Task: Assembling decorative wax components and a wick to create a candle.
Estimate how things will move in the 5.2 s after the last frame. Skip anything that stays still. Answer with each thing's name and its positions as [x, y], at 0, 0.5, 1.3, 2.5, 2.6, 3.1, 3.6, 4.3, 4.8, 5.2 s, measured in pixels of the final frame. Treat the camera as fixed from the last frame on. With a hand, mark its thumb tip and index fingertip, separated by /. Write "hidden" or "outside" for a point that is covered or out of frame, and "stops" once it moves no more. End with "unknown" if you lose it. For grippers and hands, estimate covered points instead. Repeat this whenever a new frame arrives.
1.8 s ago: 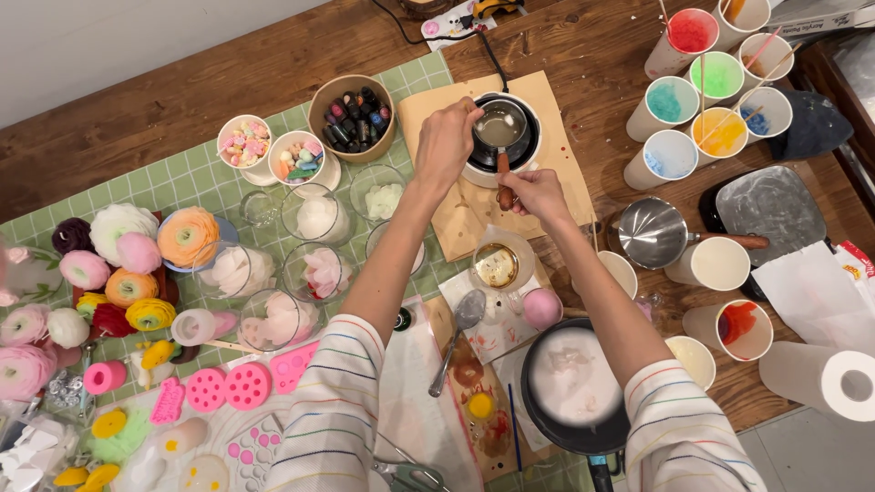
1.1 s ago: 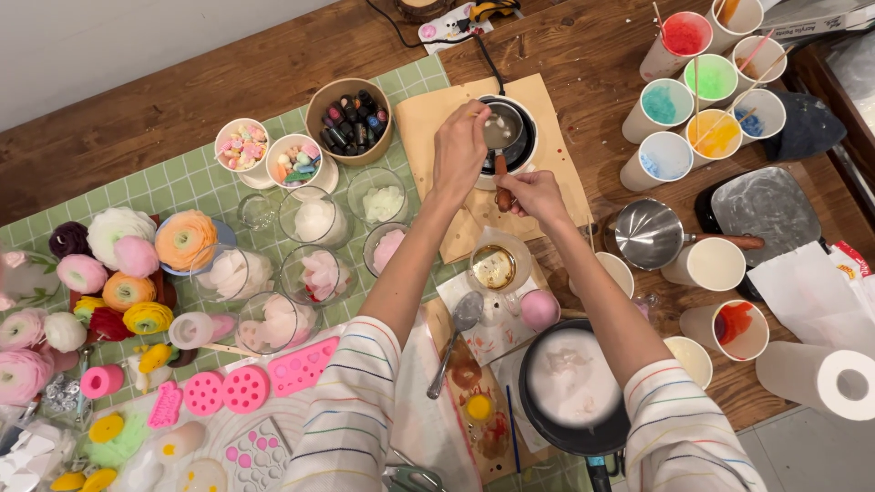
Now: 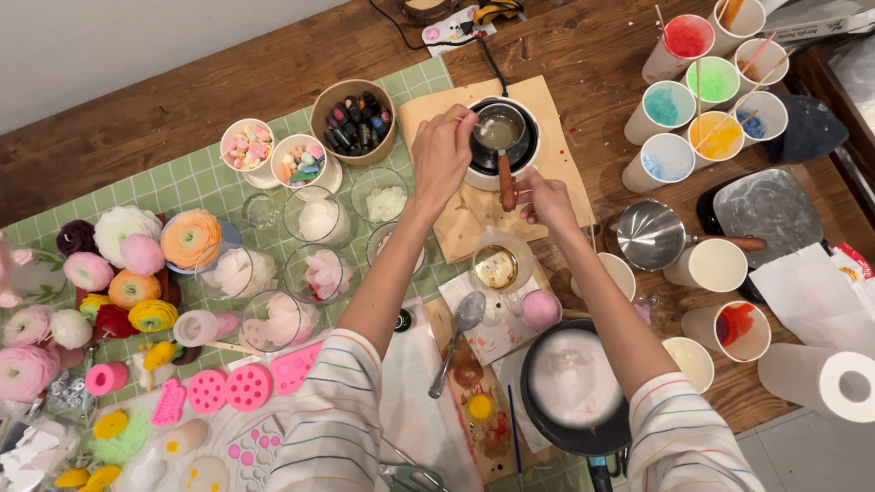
small metal melting pot with wooden handle: [499, 137] [499, 137] [499, 137] [499, 137] [499, 137] [499, 137] [499, 137] [495, 125] [519, 218] [510, 373]
thin wooden stirring stick: [481, 126] [469, 142] [458, 139] [455, 136] [455, 135] [455, 137] [453, 138] [446, 145] [438, 229] [435, 414]
left hand: [471, 115]/[471, 120] [462, 136]/[461, 138] [450, 136]/[451, 138] [445, 132]/[446, 135] [445, 132]/[446, 135] [444, 135]/[445, 138] [447, 137]/[450, 136] [430, 155]/[437, 153] [417, 272]/[431, 263] [420, 455]/[429, 440]
right hand: [530, 168]/[515, 189] [537, 196]/[544, 183] [534, 179]/[534, 183] [531, 179]/[537, 177] [531, 179]/[539, 176] [536, 182]/[545, 170] [533, 157]/[523, 178] [512, 163]/[507, 177] [563, 266]/[547, 277] [537, 416]/[525, 415]

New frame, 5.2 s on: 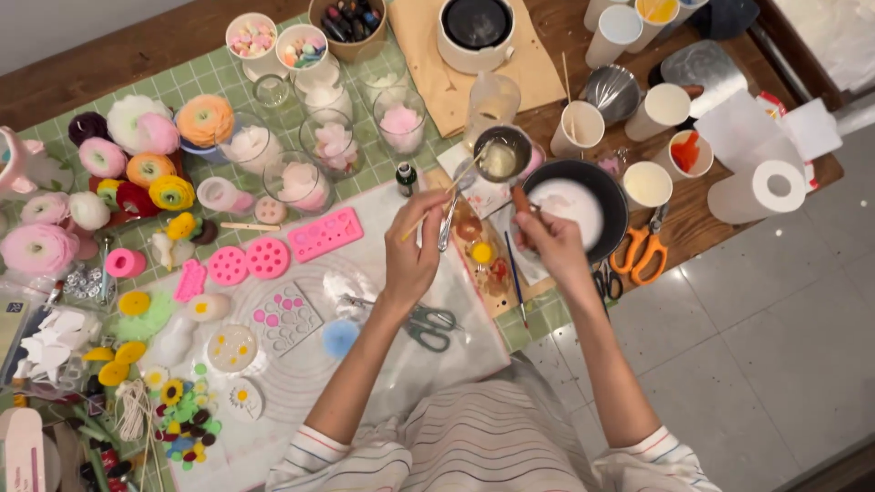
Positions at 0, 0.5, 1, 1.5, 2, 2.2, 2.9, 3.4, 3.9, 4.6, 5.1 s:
small metal melting pot with wooden handle: [503, 160] [501, 209] [502, 210] [501, 211] [482, 198] [482, 198] [482, 198] [482, 198] [482, 198] [482, 198] hidden
thin wooden stirring stick: [444, 195] [461, 228] [469, 233] [456, 230] stops
round blue candle with wick: [342, 338] [342, 338] [342, 338] [342, 338] [342, 338] [342, 338] [302, 369] [304, 360] [298, 361] stops
left hand: [437, 209]/[443, 198] [440, 268]/[444, 252] [457, 268]/[469, 247] [452, 279]/[467, 255] [406, 275]/[415, 255] [329, 293]/[330, 275] [186, 428]/[182, 417] [138, 480]/[130, 477] outside [43, 458]/[38, 452] [43, 461]/[38, 456]
right hand: [523, 217]/[513, 223] [505, 255]/[497, 266] [502, 252]/[497, 264] [496, 251]/[500, 254] [503, 264]/[512, 264] [505, 279]/[509, 275] [313, 392]/[289, 352] [314, 376]/[307, 353] [305, 374]/[299, 347] stops

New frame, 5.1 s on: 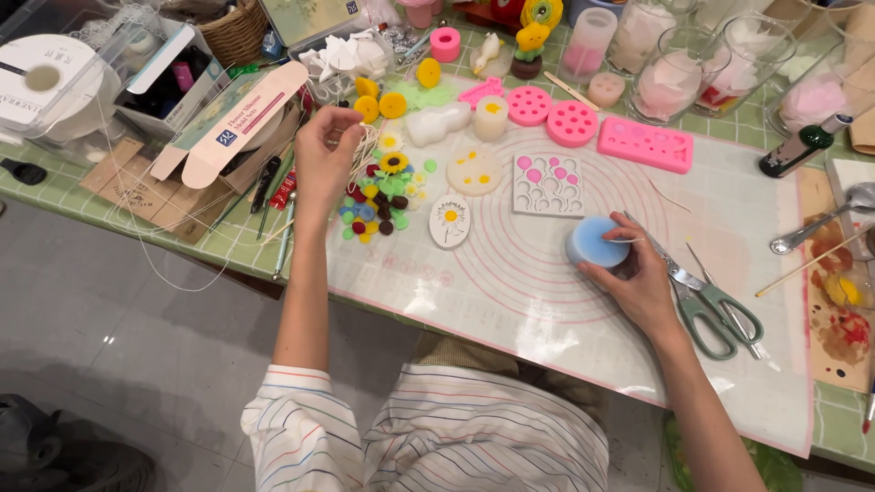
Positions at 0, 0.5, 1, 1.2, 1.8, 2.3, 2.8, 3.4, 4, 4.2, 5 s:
small cream wax figurine: hidden hidden hidden hidden hidden hidden hidden hidden [400, 80] [505, 117] [599, 189]
left hand: [359, 128]/[360, 120] [352, 128]/[354, 120] [449, 240]/[459, 235] [460, 253]/[468, 250] [455, 248]/[465, 243] [432, 195]/[431, 192] [367, 135]/[369, 122] [360, 120]/[355, 111] [400, 88]/[389, 72] [508, 132]/[502, 110] [609, 209]/[600, 185]
right hand: [584, 268]/[606, 237] [585, 268]/[606, 239] [585, 269]/[606, 240] [585, 268]/[605, 241] [587, 270]/[607, 242] [589, 271]/[610, 240] [589, 273]/[610, 242] [586, 271]/[607, 242] [584, 264]/[625, 224] [582, 263]/[632, 227] [611, 279]/[648, 214]

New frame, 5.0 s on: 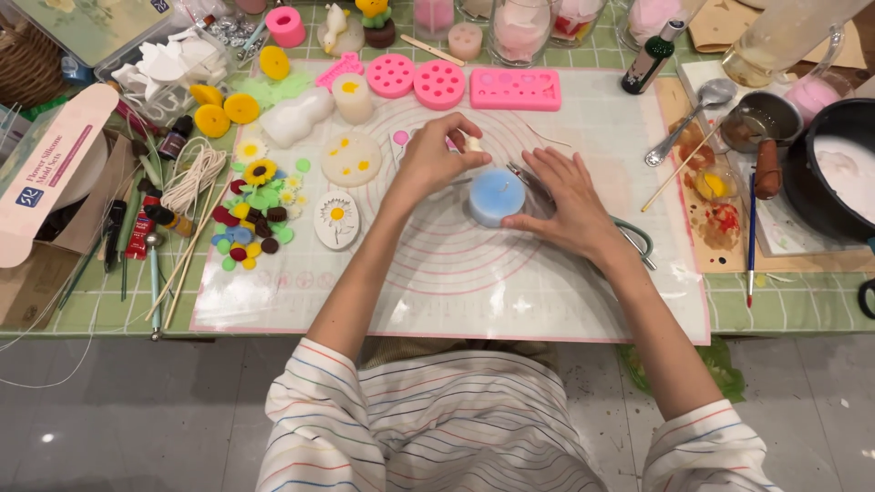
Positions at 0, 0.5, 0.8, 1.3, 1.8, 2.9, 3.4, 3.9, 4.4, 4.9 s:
round blue candle with wick: [496, 197] [495, 198] [497, 195] [523, 199] stops
small cream wax figurine: [472, 144] [490, 161] [494, 163] [526, 174] stops
clear plastic measuring pitcher: [779, 41] [779, 41] [779, 41] [779, 41] [779, 41] [838, 10] outside outside outside outside
left hand: [487, 161]/[474, 139] [501, 182]/[493, 155] [494, 184]/[495, 160] [487, 178]/[501, 140] [504, 114]/[515, 83] [366, 91]/[369, 71] [381, 103]/[383, 83] [551, 103]/[563, 82] outside outside
right hand: [505, 229]/[522, 157] [485, 232]/[502, 158] [488, 229]/[509, 153] [821, 167]/[818, 148] outside outside outside outside outside outside

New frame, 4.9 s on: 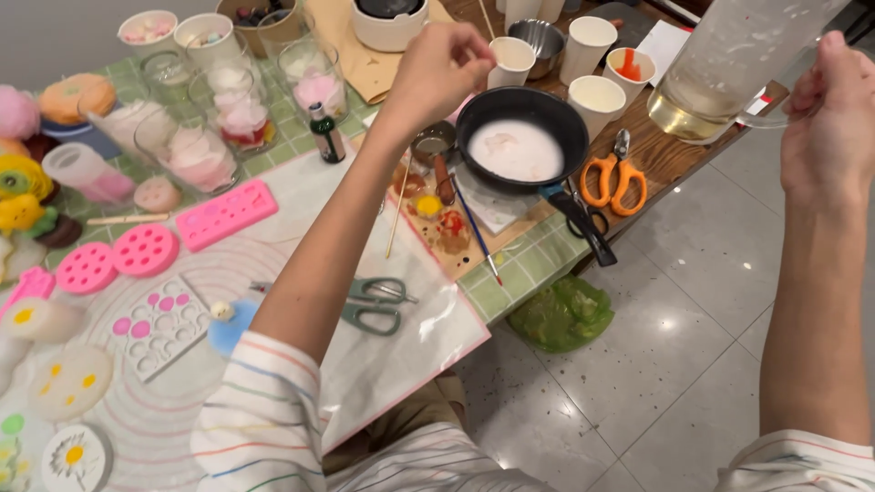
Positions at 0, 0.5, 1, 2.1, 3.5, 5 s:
clear plastic measuring pitcher: [736, 66] [759, 43] [758, 18] [755, 28] [617, 1] [255, 168]
left hand: [486, 62]/[487, 62] [560, 27]/[564, 26] [559, 73]/[565, 62] [606, 85]/[600, 65] outside [156, 315]/[161, 304]
right hand: [832, 47]/[823, 83] [821, 69]/[806, 95] [823, 64]/[805, 90] [818, 75]/[805, 96] [715, 10]/[706, 39] [361, 83]/[379, 112]

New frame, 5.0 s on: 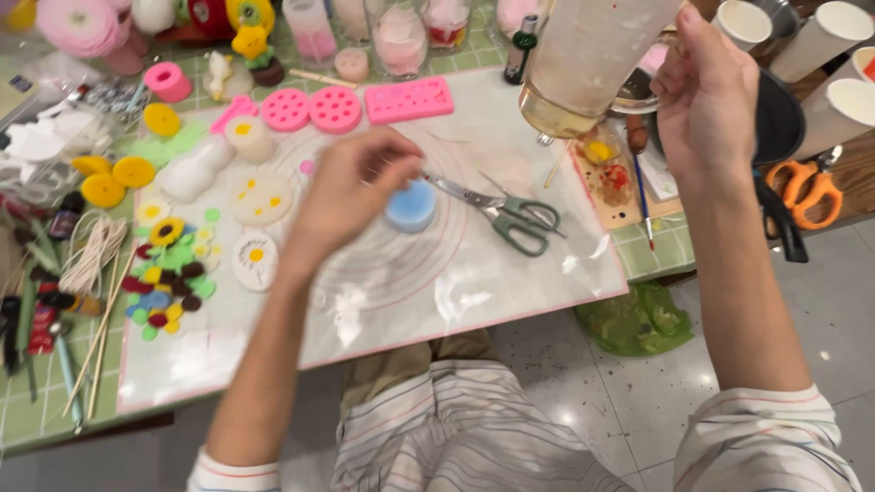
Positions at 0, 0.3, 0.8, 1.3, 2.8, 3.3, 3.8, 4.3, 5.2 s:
clear plastic measuring pitcher: [588, 61] outside outside [613, 7] [561, 55] stops
flat yellow wax piece: [597, 152] [597, 152] [597, 152] [597, 152] [491, 198] [489, 203] [487, 204] [492, 206] [494, 213]
left hand: [414, 167]/[417, 160] [522, 162]/[521, 162] [533, 145]/[531, 147] [550, 158]/[549, 166] [482, 212]/[492, 220] [486, 215]/[498, 222] [495, 218]/[505, 224] [495, 223]/[502, 230] [494, 222]/[498, 237]
right hand: [695, 17]/[689, 52] outside outside/[641, 19] [638, 7]/[626, 30] [493, 223]/[492, 208] [503, 223]/[498, 212] [509, 222]/[500, 215] [511, 229]/[501, 221] [507, 227]/[497, 230]

